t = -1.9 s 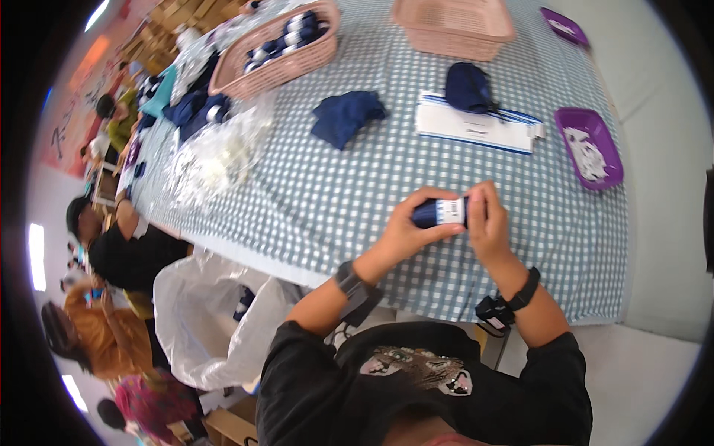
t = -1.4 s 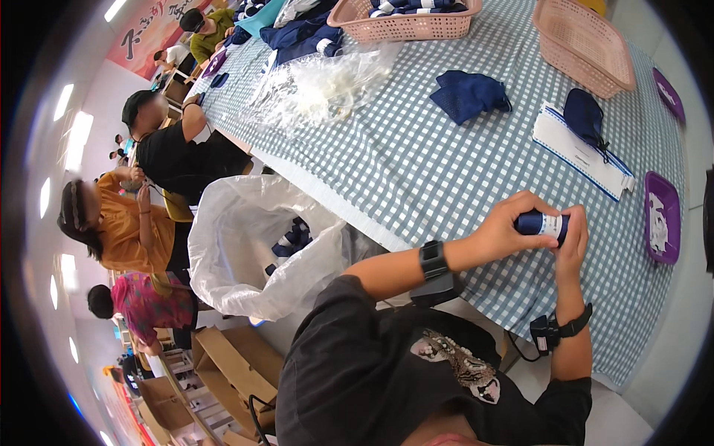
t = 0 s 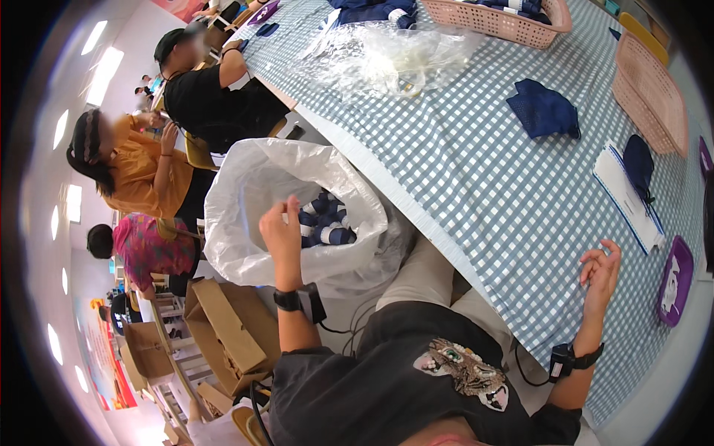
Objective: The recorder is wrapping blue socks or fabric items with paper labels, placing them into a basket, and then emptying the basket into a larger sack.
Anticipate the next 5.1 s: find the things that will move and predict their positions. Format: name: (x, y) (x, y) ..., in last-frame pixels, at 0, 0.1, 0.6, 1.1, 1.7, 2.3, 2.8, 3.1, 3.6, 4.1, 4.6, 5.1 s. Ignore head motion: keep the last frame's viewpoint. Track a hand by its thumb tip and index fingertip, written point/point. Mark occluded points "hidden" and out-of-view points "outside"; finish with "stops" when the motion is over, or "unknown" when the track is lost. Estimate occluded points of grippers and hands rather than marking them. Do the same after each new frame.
navy blue sock: (544, 110) (544, 110) (544, 110) (536, 107) (556, 118) (569, 209) (570, 224) (565, 231) (562, 229) (565, 232) (569, 254) (566, 254)
left hand: (297, 208)/(287, 199) (317, 191)/(307, 179) (599, 228)/(597, 240) (590, 240)/(581, 246) (590, 197)/(583, 198) (565, 148)/(585, 162) (580, 199)/(588, 200) (578, 212)/(584, 213) (583, 211)/(591, 212) (575, 183)/(577, 181) (527, 337)/(562, 301) (525, 318)/(543, 304)
right hand: (616, 253)/(601, 239) (611, 253)/(601, 242) (628, 249)/(632, 239) (550, 110)/(565, 106) (569, 124)/(577, 120) (562, 271)/(567, 267) (555, 293)/(569, 288) (562, 290)/(579, 279) (545, 279)/(564, 268) (563, 286)/(574, 279) (551, 309)/(561, 300) (549, 330)/(558, 317)

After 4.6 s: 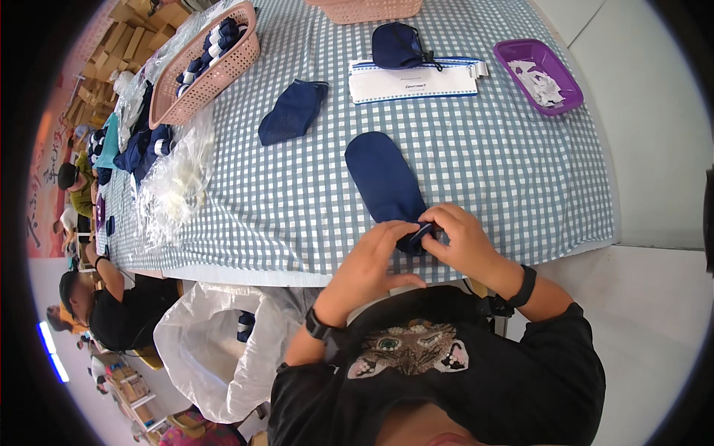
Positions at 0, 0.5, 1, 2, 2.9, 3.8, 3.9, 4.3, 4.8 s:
navy blue sock: (387, 187) (387, 189) (388, 188) (437, 224) (402, 191) stops
navy blue sock: (293, 111) (293, 111) (293, 111) (293, 111) (299, 102) (234, 93) (192, 107) (349, 217) (420, 263)
navy blue sock: hidden hidden hidden hidden hidden (293, 99) (266, 98) (261, 108) (261, 108)
left hand: (424, 279)/(416, 228) (415, 264)/(412, 242) (412, 262)/(402, 233) (388, 269)/(394, 240) (320, 104)/(301, 105) (227, 113)/(232, 119) (192, 127)/(197, 132) (398, 234)/(390, 227) (388, 305)/(404, 261)
right hand: (426, 236)/(426, 221) (444, 251)/(432, 238) (415, 260)/(425, 248) (473, 180)/(457, 172) (445, 262)/(433, 265) (449, 247)/(441, 256) (447, 242)/(439, 251) (415, 168)/(393, 177) (463, 216)/(444, 212)

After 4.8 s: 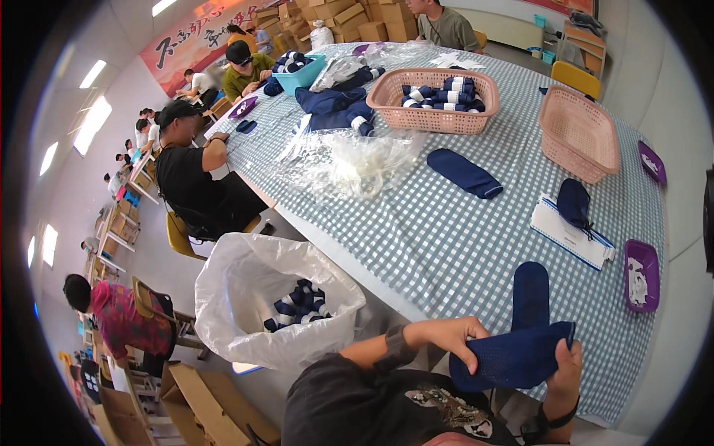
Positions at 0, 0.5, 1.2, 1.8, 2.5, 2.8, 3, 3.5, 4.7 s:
navy blue sock: (515, 357) (544, 325) (548, 320) (545, 310) (542, 301) (541, 305) (542, 301) (546, 304) (542, 292)
left hand: (468, 374)/(496, 352) (493, 287)/(495, 285) (522, 261)/(518, 258) (534, 271)/(533, 257) (502, 358)/(518, 341) (506, 347)/(507, 337) (510, 337)/(513, 326) (500, 345)/(515, 338) (520, 310)/(524, 297)
right hand: (558, 342)/(547, 334) (572, 353)/(575, 340) (526, 371)/(524, 357) (510, 369)/(521, 347) (522, 365)/(530, 345) (520, 354)/(527, 345) (522, 340)/(533, 335) (523, 354)/(530, 341) (536, 310)/(543, 305)

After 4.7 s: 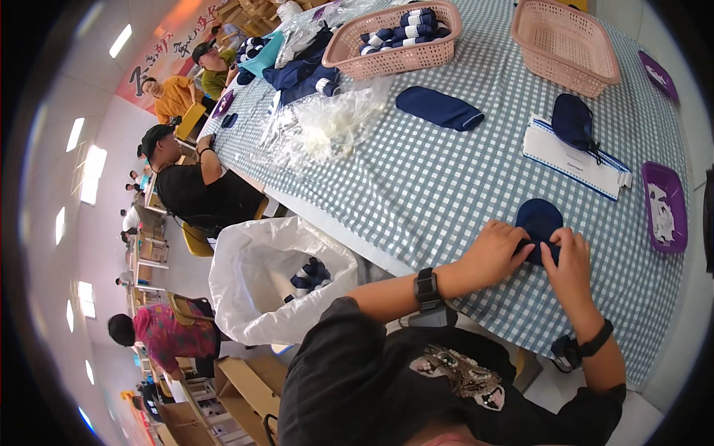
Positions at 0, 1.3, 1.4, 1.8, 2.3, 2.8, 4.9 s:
navy blue sock: (540, 232) (540, 211) (542, 210) (546, 219) (531, 196) (511, 264) (605, 335)
navy blue sock: (540, 232) (540, 211) (542, 210) (546, 219) (531, 196) (511, 264) (605, 335)
navy eye mask with black strap: (572, 122) (572, 122) (572, 122) (572, 122) (572, 122) (572, 122) (540, 266)
left hand: (525, 251)/(527, 236) (531, 224)/(541, 210) (532, 219)/(539, 205) (537, 225)/(544, 211) (542, 217)/(556, 194) (514, 279)/(528, 246) (501, 223)/(516, 227)
right hand: (545, 250)/(552, 244) (545, 231)/(551, 213) (546, 224)/(551, 209) (547, 226)/(549, 220) (558, 205)/(555, 201) (504, 290)/(527, 251) (623, 316)/(611, 311)

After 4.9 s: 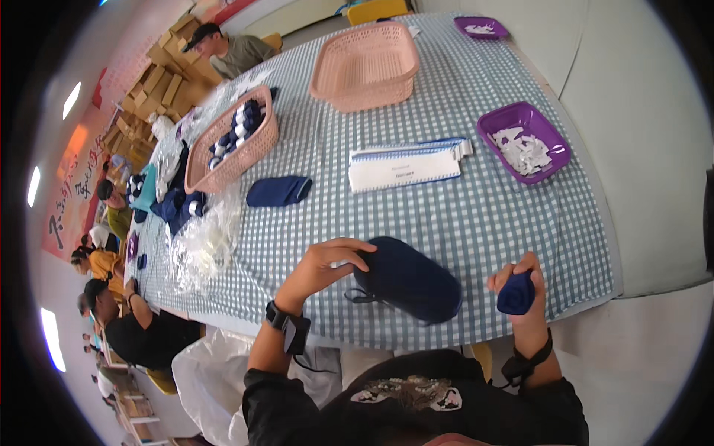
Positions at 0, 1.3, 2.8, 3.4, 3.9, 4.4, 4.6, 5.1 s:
navy blue sock: (517, 293) (374, 208) (377, 309) (394, 321) (389, 320) (383, 316) (381, 315) hidden
navy blue sock: (517, 293) (374, 208) (377, 309) (394, 321) (389, 320) (383, 316) (381, 315) hidden
navy eye mask with black strap: (407, 279) (391, 279) (397, 272) (398, 281) (402, 277) (398, 276) (395, 275) (391, 268)
left hand: (353, 264)/(363, 261) (379, 255)/(371, 251) (400, 379)/(422, 357) (397, 376)/(421, 366) (397, 292)/(397, 291) (400, 295)/(394, 290) (395, 289)/(386, 282) (390, 317)/(390, 294)
right hand: (523, 267)/(509, 270) (387, 194)/(378, 205) (388, 319)/(378, 290) (418, 334)/(405, 320) (418, 330)/(406, 318) (406, 328)/(394, 307) (404, 326)/(393, 306) (399, 302)/(396, 286)

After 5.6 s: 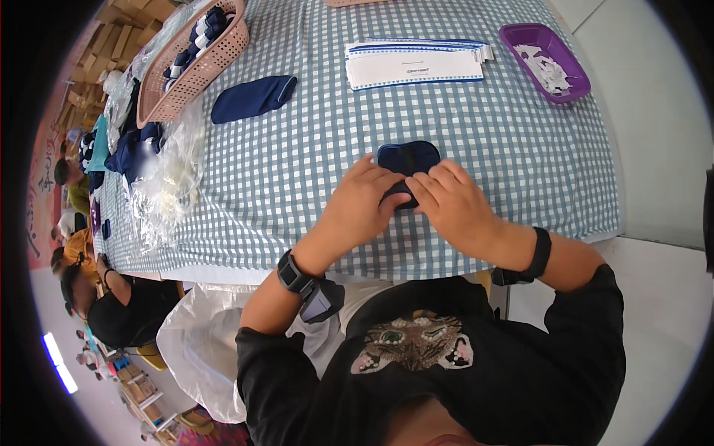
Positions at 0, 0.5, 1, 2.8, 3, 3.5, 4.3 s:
navy eye mask with black strap: (407, 169) (410, 163) (416, 156) (404, 234) (406, 234) (409, 262) (407, 263)
left hand: (400, 201)/(402, 177) (404, 190)/(405, 159) (401, 170)/(413, 143) (393, 263)/(380, 250) (395, 265)/(380, 253) (406, 279)/(386, 249) (389, 262)/(384, 256)
right hand: (426, 203)/(418, 180) (417, 181)/(420, 163) (416, 161)/(421, 156) (400, 268)/(403, 249) (403, 264)/(401, 244) (409, 279)/(416, 263) (403, 270)/(420, 235)

